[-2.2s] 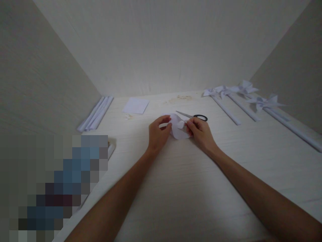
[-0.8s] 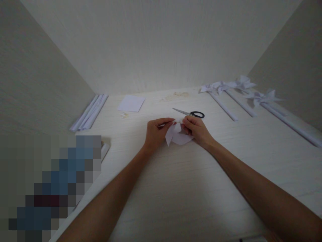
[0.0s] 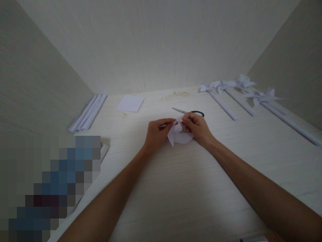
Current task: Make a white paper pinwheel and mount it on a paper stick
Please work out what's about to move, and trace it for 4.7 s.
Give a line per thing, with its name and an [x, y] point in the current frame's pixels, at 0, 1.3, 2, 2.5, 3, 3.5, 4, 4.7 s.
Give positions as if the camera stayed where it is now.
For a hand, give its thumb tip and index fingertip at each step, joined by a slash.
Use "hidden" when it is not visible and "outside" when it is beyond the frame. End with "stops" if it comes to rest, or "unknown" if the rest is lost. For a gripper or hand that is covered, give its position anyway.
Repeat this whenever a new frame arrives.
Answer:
white paper pinwheel head: [179, 132] [178, 131] [176, 131] [175, 127] [180, 121] [181, 118] [176, 117] [174, 121]
left hand: [174, 123]/[177, 120] [174, 124]/[176, 118] [174, 123]/[173, 119] [168, 120]/[167, 114] [168, 130]/[172, 124] [177, 130]/[175, 129] [171, 123]/[169, 121] [168, 121]/[170, 120]
right hand: [182, 119]/[184, 124] [181, 120]/[183, 124] [181, 119]/[182, 123] [184, 116]/[185, 121] [190, 112]/[190, 118] [192, 110]/[192, 116] [188, 112]/[187, 117] [183, 117]/[183, 122]

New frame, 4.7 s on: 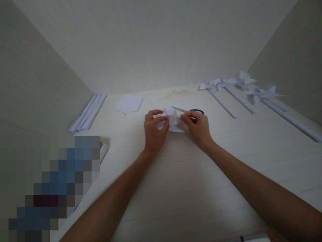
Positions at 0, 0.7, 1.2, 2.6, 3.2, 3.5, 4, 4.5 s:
left hand: [167, 120]/[169, 119] [170, 121]/[172, 120] [173, 122]/[175, 122] [174, 123]/[175, 124] [173, 122]/[173, 120] [172, 122]/[163, 112] [174, 121]/[169, 116] [168, 116]/[167, 116]

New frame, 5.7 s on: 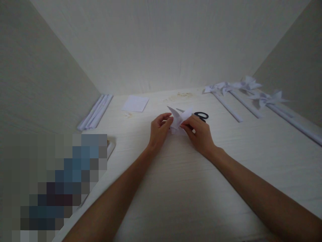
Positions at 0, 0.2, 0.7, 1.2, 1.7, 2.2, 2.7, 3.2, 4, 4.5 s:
left hand: [173, 118]/[172, 115] [173, 119]/[172, 115] [175, 120]/[174, 115] [173, 122]/[175, 116] [173, 122]/[177, 118] [180, 122]/[183, 117] [179, 126]/[182, 117] [178, 123]/[183, 115] [174, 123]/[178, 113] [175, 124]/[179, 113]
right hand: [182, 126]/[182, 129] [181, 127]/[180, 130] [181, 128]/[180, 130] [182, 129]/[179, 131] [184, 128]/[182, 131] [189, 124]/[186, 127] [190, 123]/[187, 126] [191, 121]/[186, 124] [189, 123]/[184, 125] [189, 124]/[184, 125]

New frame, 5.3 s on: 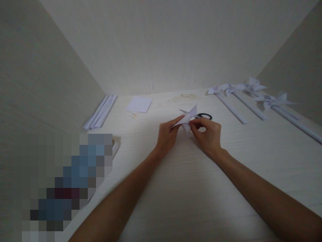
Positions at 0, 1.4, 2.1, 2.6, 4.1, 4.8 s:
white paper pinwheel head: [186, 119] [186, 119] [191, 120] [193, 119] [185, 122] [189, 124]
left hand: [181, 124]/[185, 115] [180, 124]/[187, 115] [184, 130]/[194, 118] [186, 134]/[199, 121] [181, 123]/[184, 123] [184, 126]/[186, 127]

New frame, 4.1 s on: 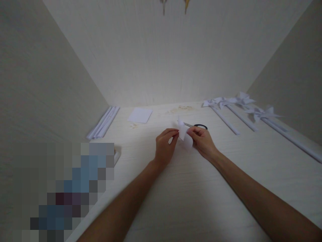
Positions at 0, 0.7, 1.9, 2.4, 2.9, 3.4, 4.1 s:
white paper pinwheel head: [183, 133] [186, 135] [181, 132] [182, 134] [182, 134] [184, 135] [171, 128]
left hand: [179, 134]/[182, 134] [181, 137]/[183, 138] [183, 140]/[183, 142] [181, 139]/[183, 142] [181, 140]/[182, 142] [182, 139]/[183, 142] [173, 133]/[175, 138]
right hand: [186, 131]/[187, 134] [186, 135]/[188, 137] [186, 134]/[193, 142] [189, 135]/[191, 140] [189, 137]/[189, 140] [187, 137]/[187, 140] [194, 130]/[193, 131]

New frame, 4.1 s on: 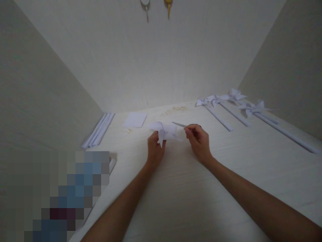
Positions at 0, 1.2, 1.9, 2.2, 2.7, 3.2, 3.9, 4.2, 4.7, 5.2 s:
white paper pinwheel head: [165, 131] [168, 134] [167, 133] [168, 132] [163, 131] [159, 129] [170, 134] [164, 131] [158, 131] [151, 128]
left hand: [167, 136]/[168, 141] [168, 136]/[172, 143] [168, 136]/[172, 141] [168, 137]/[173, 140] [164, 136]/[165, 136] [163, 131]/[161, 129] [173, 139]/[171, 141] [168, 135]/[168, 137] [162, 134]/[161, 136] [158, 132]/[157, 132]
right hand: [186, 131]/[185, 132] [177, 145]/[172, 136] [178, 145]/[172, 141] [177, 145]/[172, 139] [188, 131]/[183, 132] [186, 130]/[183, 134] [180, 139]/[178, 142] [181, 136]/[180, 136] [184, 133]/[185, 129] [185, 133]/[186, 129]

